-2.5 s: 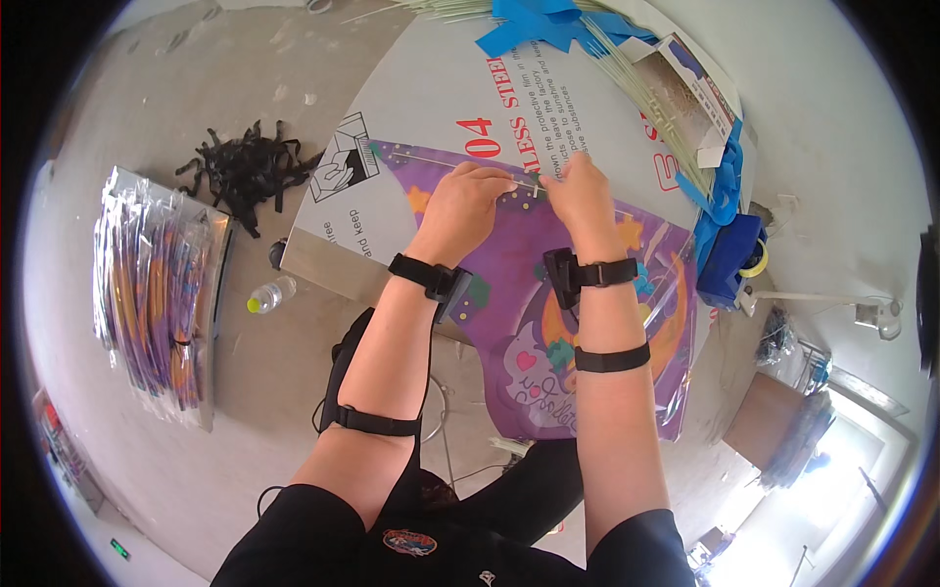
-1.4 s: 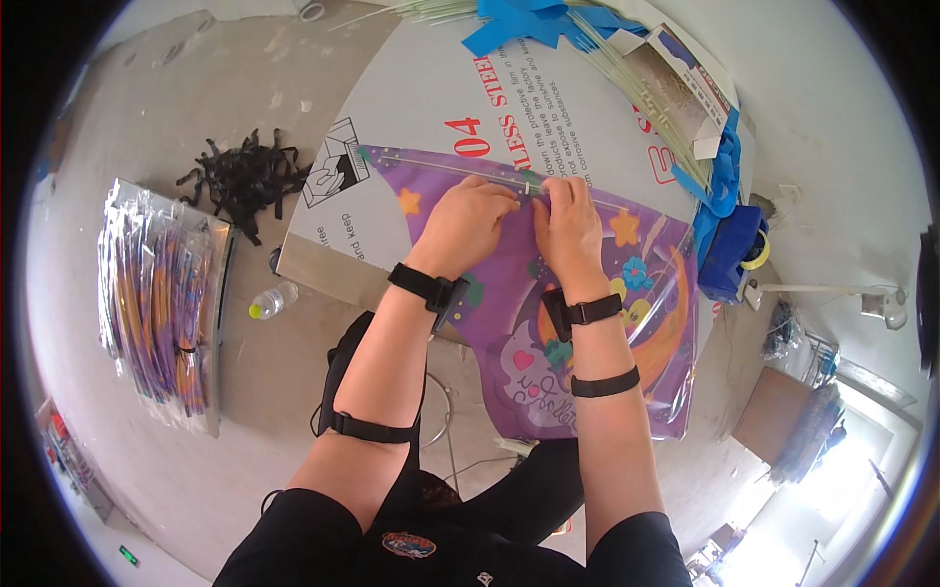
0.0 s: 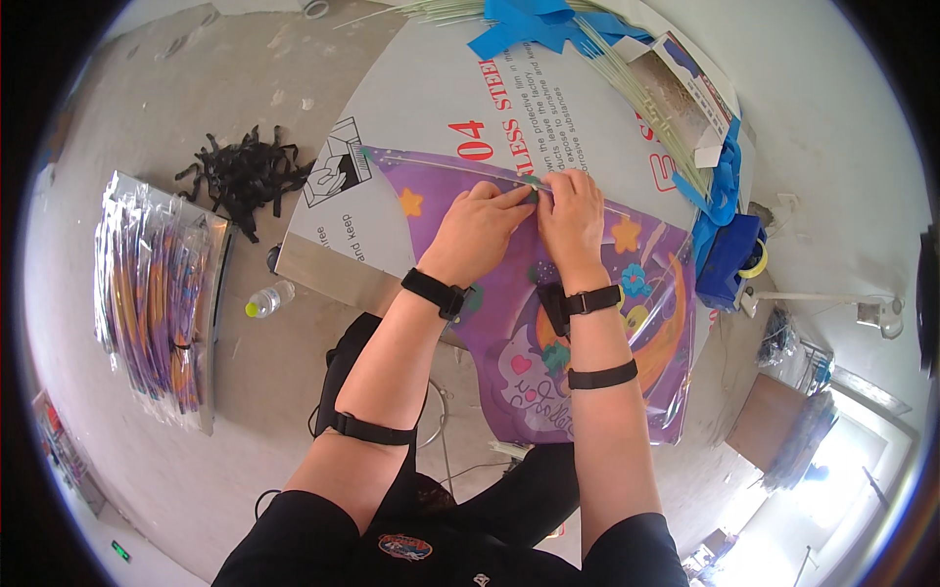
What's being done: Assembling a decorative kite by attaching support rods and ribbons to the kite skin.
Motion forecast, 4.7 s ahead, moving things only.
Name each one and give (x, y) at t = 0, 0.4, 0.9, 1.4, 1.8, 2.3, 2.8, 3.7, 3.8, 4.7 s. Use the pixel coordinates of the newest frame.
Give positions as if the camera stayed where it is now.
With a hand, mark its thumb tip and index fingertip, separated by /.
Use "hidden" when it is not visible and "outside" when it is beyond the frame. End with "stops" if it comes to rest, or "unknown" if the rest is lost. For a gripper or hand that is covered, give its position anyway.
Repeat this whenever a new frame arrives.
left hand: (509, 228)/(527, 209) (510, 224)/(528, 207) (510, 225)/(526, 210) (509, 224)/(527, 211) (510, 223)/(528, 211) (508, 224)/(533, 199) (510, 221)/(538, 192) (506, 218)/(533, 191) (507, 218)/(532, 196) (533, 190)/(543, 180)

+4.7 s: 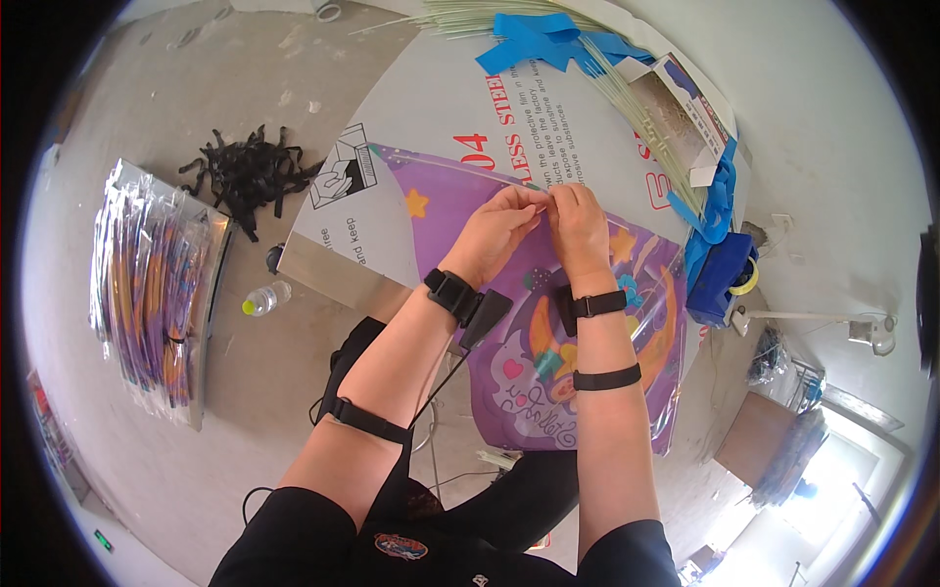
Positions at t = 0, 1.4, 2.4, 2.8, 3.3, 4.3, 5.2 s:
left hand: (532, 204)/(542, 194) (532, 216)/(543, 214) (404, 147)/(379, 136) (399, 145)/(383, 139) (397, 147)/(381, 140) (380, 152)/(360, 136) (375, 147)/(365, 134)
right hand: (553, 201)/(557, 198) (557, 188)/(561, 186) (555, 190)/(559, 186) (566, 197)/(569, 176) (604, 242)/(635, 219) (602, 244)/(630, 220) unknown

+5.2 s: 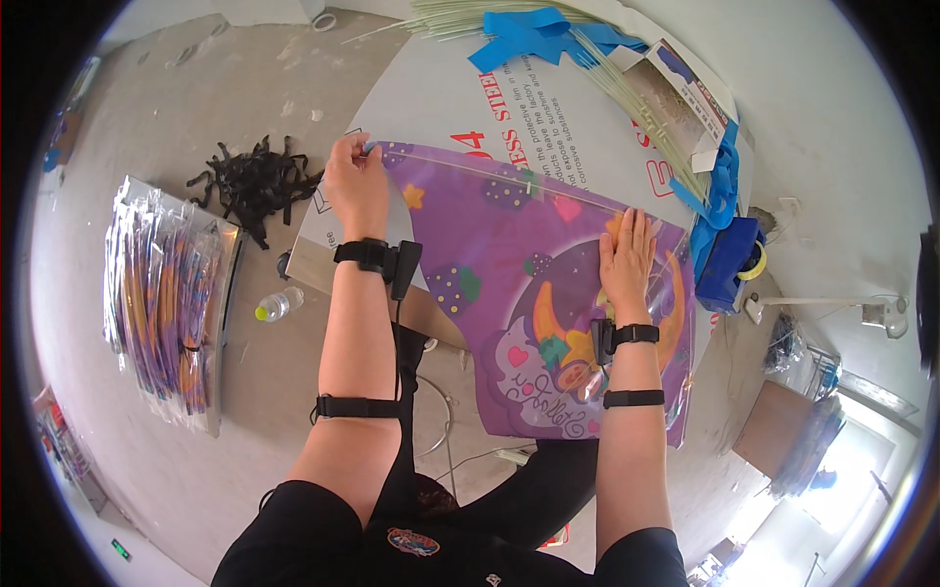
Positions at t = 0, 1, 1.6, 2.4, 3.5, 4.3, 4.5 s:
purple cartoon kite skin: (557, 299) (558, 299) (547, 295) (549, 295) (533, 289) (527, 287) (525, 287)
thin rod with clear tape strip: (529, 186) (529, 186) (522, 184) (527, 185) (499, 169) (492, 162) (492, 162)
left hand: (375, 151)/(364, 138) (376, 150)/(368, 136) (368, 150)/(363, 133) (515, 235)/(523, 208) (490, 214)/(502, 205) (474, 197)/(473, 186) (454, 189)/(453, 184)

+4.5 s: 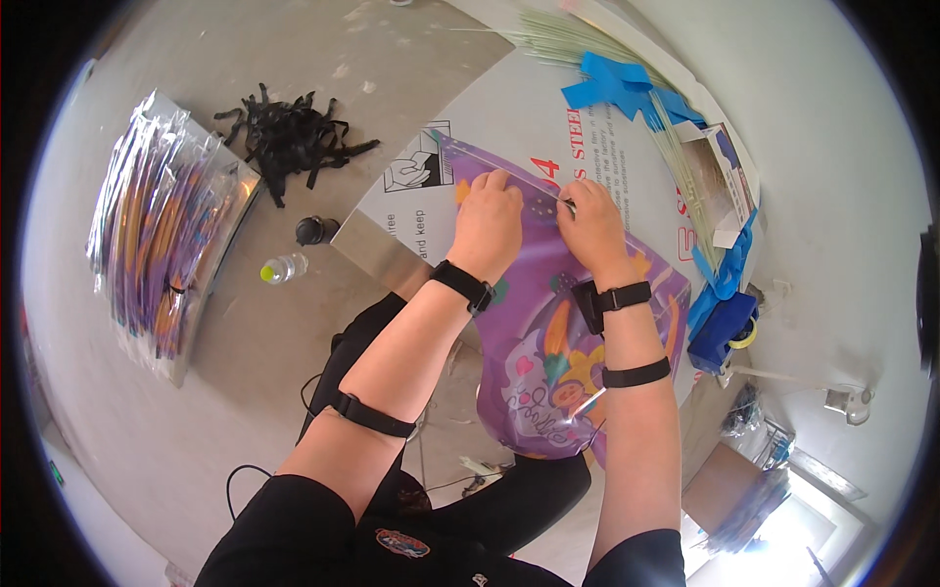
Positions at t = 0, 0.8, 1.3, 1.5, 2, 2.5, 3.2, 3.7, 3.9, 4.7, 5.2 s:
purple cartoon kite skin: (555, 314) (542, 312) (540, 310) (543, 309) (538, 305) (537, 304) (533, 302) (533, 302) (533, 301) (548, 317) (547, 325)
thin rod with clear tape strip: (555, 192) (545, 187) (540, 181) (543, 181) (541, 179) (542, 178) (540, 179) (542, 180) (543, 178) (604, 172) (667, 169)
left hand: (515, 206)/(514, 202) (490, 195)/(495, 187) (481, 187)/(485, 174) (480, 192)/(489, 177) (480, 184)/(483, 181) (474, 178)/(478, 169) (468, 175)/(471, 162) (467, 179)/(471, 165) (467, 179)/(470, 166) (506, 194)/(486, 163) (527, 214)/(498, 160)
right hand: (561, 205)/(568, 197) (514, 167)/(517, 167) (512, 166)/(518, 160) (503, 157)/(505, 148) (493, 151)/(499, 152) (496, 147)/(503, 148) (474, 148)/(474, 139) (480, 138)/(482, 138) (481, 137)/(484, 138) (624, 75)/(623, 86) (787, 139)/(776, 141)

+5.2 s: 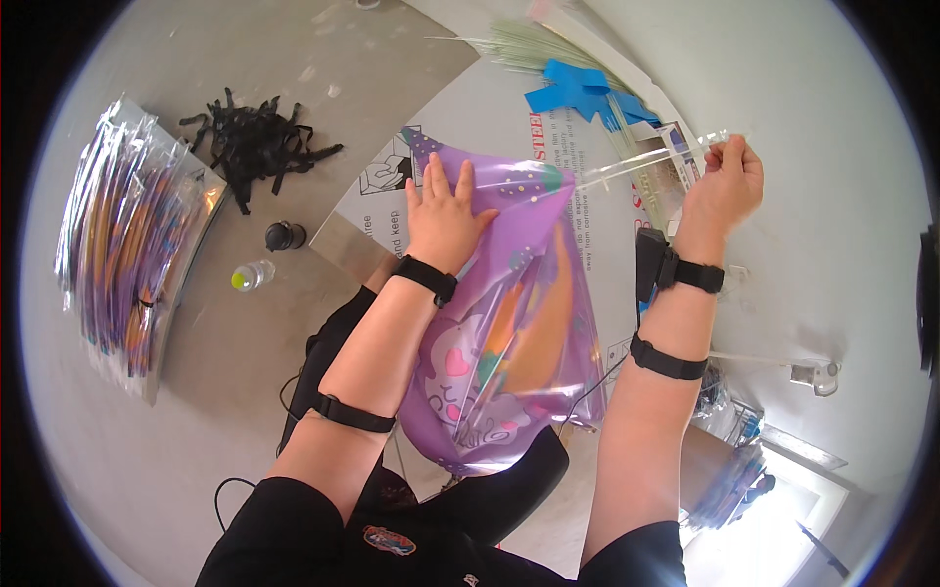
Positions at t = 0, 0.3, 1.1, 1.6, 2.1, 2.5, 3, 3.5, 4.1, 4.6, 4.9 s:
purple cartoon kite skin: (514, 316) (525, 290) (565, 381) (558, 485) (518, 502) (543, 478) (552, 444) (538, 311) (527, 290) (529, 306) (556, 314)
thin rod with clear tape strip: (624, 166) (643, 179) (765, 462) (733, 513) (719, 427) (724, 424) (725, 413) (645, 469) (602, 476) (624, 488) (633, 488)
left hand: (491, 212)/(463, 161) (489, 200)/(457, 149) (638, 283)/(657, 237) (627, 409)/(615, 392) (532, 442)/(510, 434) (521, 414)/(501, 408) (550, 333)/(530, 323) (495, 139)/(484, 124) (503, 257)/(519, 228) (511, 337)/(540, 312) (529, 353)/(559, 328)
right hand: (738, 136)/(728, 138) (775, 193)/(766, 190) (830, 494)/(831, 482) (808, 535)/(808, 529) (798, 487)/(794, 485) (780, 491)/(777, 488) (749, 476)/(744, 467) (684, 525)/(681, 520) (644, 529)/(645, 525) (658, 541)/(659, 537) (669, 544)/(668, 540)

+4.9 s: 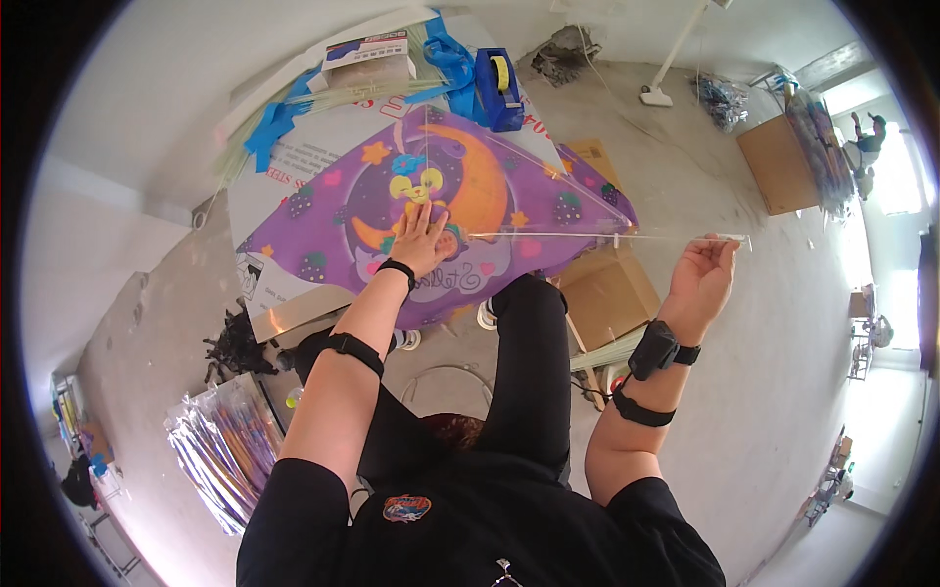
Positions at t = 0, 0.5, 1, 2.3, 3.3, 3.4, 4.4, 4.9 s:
thin rod with clear tape strip: (615, 238) (508, 255) (351, 377) (332, 393) (403, 411) (406, 408) (317, 400) (320, 414)
left hand: (445, 249)/(441, 212) (396, 260)/(385, 233) (385, 339)/(352, 349) (251, 422)/(234, 413) (192, 434)/(191, 423) (192, 434)/(191, 424) (166, 450)/(166, 448) (171, 450)/(169, 448)
right hand: (736, 246)/(727, 242) (662, 219)/(657, 216) (346, 407)/(361, 419) (429, 351)/(421, 348) (543, 346)/(539, 356) (539, 344)/(535, 355) (510, 340)/(489, 308) (578, 311)/(577, 307)

